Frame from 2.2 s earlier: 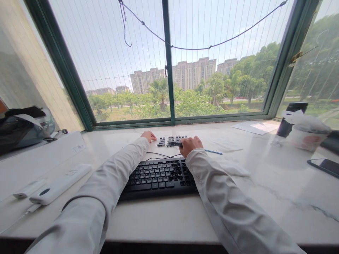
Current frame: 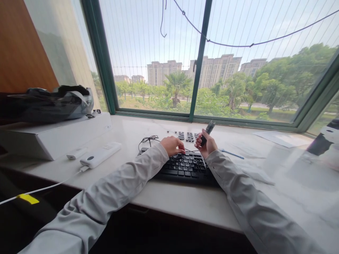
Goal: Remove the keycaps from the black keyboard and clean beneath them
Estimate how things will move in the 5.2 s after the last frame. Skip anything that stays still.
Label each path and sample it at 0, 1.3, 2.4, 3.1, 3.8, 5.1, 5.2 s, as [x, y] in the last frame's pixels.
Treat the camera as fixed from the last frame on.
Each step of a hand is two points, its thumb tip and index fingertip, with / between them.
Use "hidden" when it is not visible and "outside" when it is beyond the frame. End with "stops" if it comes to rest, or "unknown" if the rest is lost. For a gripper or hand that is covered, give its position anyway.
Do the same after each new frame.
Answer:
dark keycap puller tool: [208, 132] [200, 135] [204, 132] [193, 138] [197, 139] stops
left hand: [186, 153]/[184, 151] [187, 153]/[186, 152] [185, 150]/[186, 148] [185, 145]/[185, 143] [172, 132]/[171, 132] stops
right hand: [203, 126]/[201, 137] [194, 134]/[197, 140] [193, 131]/[196, 142] [187, 143]/[188, 146] [202, 143]/[203, 142] [204, 146]/[203, 144] [203, 146]/[203, 144]

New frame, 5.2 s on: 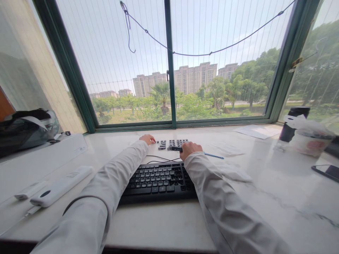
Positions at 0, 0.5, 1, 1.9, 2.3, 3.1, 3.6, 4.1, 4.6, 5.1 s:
dark keycap puller tool: [176, 149] [177, 148] [177, 149] [176, 147] [186, 135] [183, 139] [180, 141] [178, 143] [182, 137] [182, 144]
left hand: [155, 143]/[155, 141] [151, 144]/[151, 142] [153, 144]/[153, 142] [153, 140]/[152, 138] [164, 144]/[163, 144] [169, 162]/[167, 162] [170, 169]/[169, 167] [171, 171]/[170, 167] [170, 167]/[166, 167] [170, 171]/[169, 168]
right hand: [182, 153]/[183, 150] [182, 152]/[183, 150] [182, 153]/[183, 150] [182, 151]/[183, 149] [178, 137]/[179, 144] [176, 136]/[179, 145] [172, 137]/[176, 146] [170, 141]/[174, 149] [172, 137]/[180, 145] [172, 142]/[178, 148]

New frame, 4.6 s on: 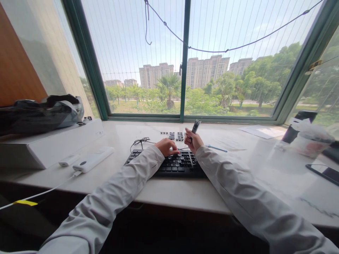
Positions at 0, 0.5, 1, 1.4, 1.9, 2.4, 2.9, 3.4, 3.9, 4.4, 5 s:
dark keycap puller tool: [194, 129] [192, 135] [190, 137] [187, 137] [186, 137] [184, 138] [182, 138] [182, 138] [186, 137] [194, 135] [199, 135]
left hand: [180, 154]/[176, 154] [180, 156]/[179, 155] [180, 158]/[179, 155] [181, 157]/[179, 155] [180, 156]/[177, 154] [178, 157]/[178, 155] [178, 156]/[178, 154] [178, 156]/[178, 154] [179, 157]/[179, 154] [181, 155]/[180, 150] [185, 156]/[183, 149]
right hand: [186, 128]/[191, 136] [184, 133]/[188, 139] [181, 133]/[184, 139] [179, 134]/[182, 140] [178, 135]/[181, 141] unknown

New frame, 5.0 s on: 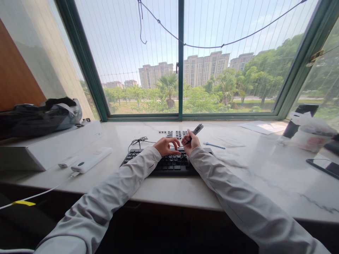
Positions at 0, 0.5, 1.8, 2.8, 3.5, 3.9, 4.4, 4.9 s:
dark keycap puller tool: [195, 133] [196, 126] [189, 131] [189, 131] [188, 131] [188, 131] [184, 142] [188, 141]
black keycap: hidden hidden [176, 135] [176, 136] [176, 136] [176, 136] [160, 139] [159, 139]
left hand: [181, 154]/[180, 147] [186, 159]/[185, 156] [178, 138]/[176, 135] [178, 138]/[176, 135] [179, 139]/[177, 135] [178, 139]/[177, 136] [161, 141]/[162, 138] [160, 141]/[160, 139]
right hand: [188, 126]/[190, 136] [188, 129]/[191, 133] [178, 136]/[177, 139] [178, 136]/[179, 139] [178, 137]/[179, 139] [177, 138]/[179, 140] [186, 145]/[187, 142] [191, 145]/[191, 141]

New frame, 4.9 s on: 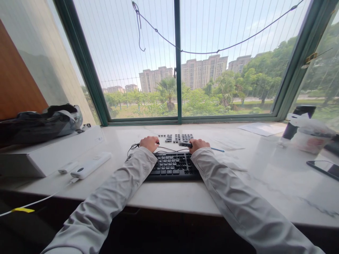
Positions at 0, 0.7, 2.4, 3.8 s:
black keycap: [158, 143] [158, 143] [164, 136] hidden
left hand: [159, 145]/[159, 143] [158, 144]/[159, 141] [165, 138]/[164, 136] [165, 138]/[164, 136]

